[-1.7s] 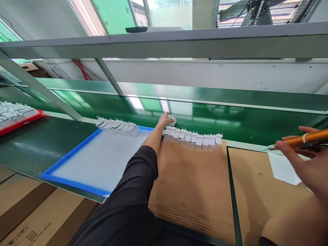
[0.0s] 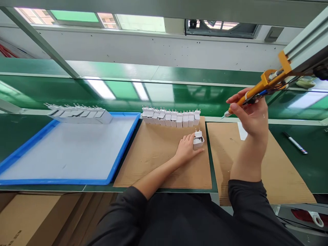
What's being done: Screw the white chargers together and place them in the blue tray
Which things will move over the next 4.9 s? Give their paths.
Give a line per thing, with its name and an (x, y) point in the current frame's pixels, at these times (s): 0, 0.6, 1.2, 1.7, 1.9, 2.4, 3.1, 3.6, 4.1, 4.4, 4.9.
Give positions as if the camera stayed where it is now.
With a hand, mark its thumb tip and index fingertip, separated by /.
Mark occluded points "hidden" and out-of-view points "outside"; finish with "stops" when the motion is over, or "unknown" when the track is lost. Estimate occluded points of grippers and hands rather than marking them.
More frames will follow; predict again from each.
orange pneumatic tool with needle tip: (261, 86) (270, 96) (267, 95) (265, 97) (263, 98) (263, 98) (263, 97) (265, 96) (266, 96) (269, 98) (268, 98)
white charger: (198, 140) (201, 129) (204, 129) (206, 129) (206, 129) (206, 129) (204, 129) (204, 132) (206, 138) (208, 132) (212, 131)
left hand: (203, 149)/(197, 135) (206, 136)/(204, 127) (208, 134)/(207, 122) (208, 135)/(207, 126) (208, 135)/(207, 125) (208, 135)/(207, 125) (207, 135)/(206, 123) (207, 138)/(206, 129) (207, 145)/(207, 136) (210, 139)/(207, 128) (212, 136)/(210, 127)
right hand: (229, 105)/(237, 93) (225, 125)/(232, 105) (225, 122)/(231, 102) (224, 123)/(229, 104) (224, 121)/(228, 103) (223, 122)/(229, 104) (222, 123)/(228, 103) (222, 123)/(230, 103) (223, 124)/(231, 103) (224, 127)/(233, 104) (222, 128)/(232, 106)

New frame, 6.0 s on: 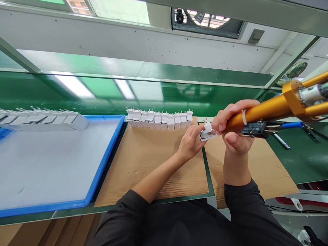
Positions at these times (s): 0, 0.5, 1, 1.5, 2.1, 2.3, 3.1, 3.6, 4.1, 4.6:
orange pneumatic tool with needle tip: (277, 107) (275, 106) (274, 104) (268, 101) (267, 101) (267, 101) (268, 99) stops
white charger: (207, 133) (208, 133) (202, 129) (195, 137) stops
left hand: (206, 137)/(206, 130) (206, 137)/(206, 130) (204, 137)/(201, 127) (195, 143)/(195, 135) (196, 143)/(197, 139) (197, 143)/(197, 140) (200, 142)/(198, 140) (199, 142)/(197, 140) (198, 139)/(203, 132) (197, 139)/(203, 135)
right hand: (227, 142)/(232, 112) (226, 140)/(233, 112) (225, 138)/(233, 108) (224, 130)/(230, 104) (224, 129)/(232, 104) (225, 127)/(233, 105) (237, 134)/(232, 102) (238, 135)/(233, 101) (284, 132)/(233, 104) (292, 113)/(236, 107)

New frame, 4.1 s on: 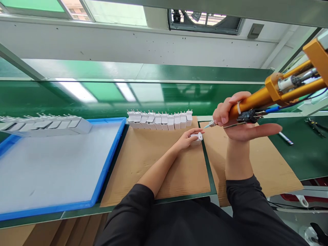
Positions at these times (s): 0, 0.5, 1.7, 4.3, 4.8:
white charger: (197, 137) (197, 138) (195, 141) (89, 119) (82, 121)
left hand: (199, 138)/(203, 131) (197, 138)/(204, 134) (197, 140)/(203, 135) (97, 125)/(86, 116) (100, 127)/(81, 118)
right hand: (281, 128)/(229, 102) (289, 108)/(232, 105) (284, 109)/(231, 102) unknown

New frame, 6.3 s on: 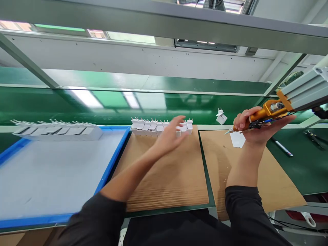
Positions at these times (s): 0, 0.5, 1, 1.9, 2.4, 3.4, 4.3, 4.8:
orange pneumatic tool with needle tip: (265, 112) (267, 118) (261, 114) (250, 113) (254, 118) stops
white charger: (221, 118) (214, 117) (211, 135) (192, 145) (195, 142) (201, 141) stops
left hand: (185, 132)/(183, 118) (220, 122)/(207, 112) (209, 142)/(206, 123) (194, 151)/(194, 143) (194, 147)/(195, 137) stops
right hand: (308, 118)/(246, 116) (303, 125)/(248, 121) (293, 118)/(240, 115) (255, 135)/(229, 110) (226, 144)/(225, 114) (226, 143)/(219, 115) stops

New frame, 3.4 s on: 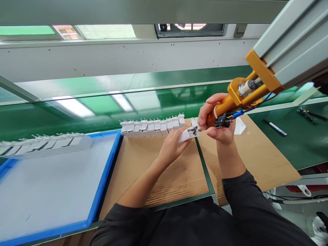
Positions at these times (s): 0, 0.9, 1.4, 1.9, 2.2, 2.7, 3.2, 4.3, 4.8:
white charger: (189, 133) (189, 133) (189, 132) (190, 136) (193, 137) (197, 138) (198, 136) (196, 134) (184, 142)
left hand: (189, 140)/(188, 129) (190, 140)/(188, 129) (189, 140)/(188, 129) (193, 142)/(189, 133) (198, 139)/(192, 134) (205, 140)/(200, 128) (204, 139)/(198, 130) (201, 139)/(196, 129) (189, 148)/(186, 139)
right hand: (208, 130)/(201, 101) (207, 131)/(202, 101) (206, 131)/(203, 101) (206, 137)/(199, 104) (206, 140)/(198, 107) (206, 140)/(197, 105) (206, 138)/(197, 104) (208, 138)/(206, 103) (205, 127)/(206, 97)

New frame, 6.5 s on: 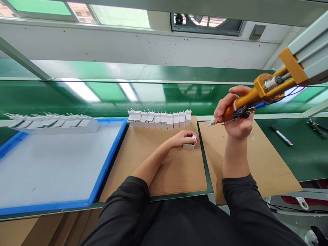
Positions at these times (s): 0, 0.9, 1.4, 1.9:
left hand: (197, 141)/(197, 140) (191, 153)/(196, 143) (199, 145)/(197, 127) (201, 143)/(199, 135)
right hand: (246, 127)/(228, 91) (245, 125)/(229, 88) (244, 118)/(233, 89) (245, 119)/(232, 89)

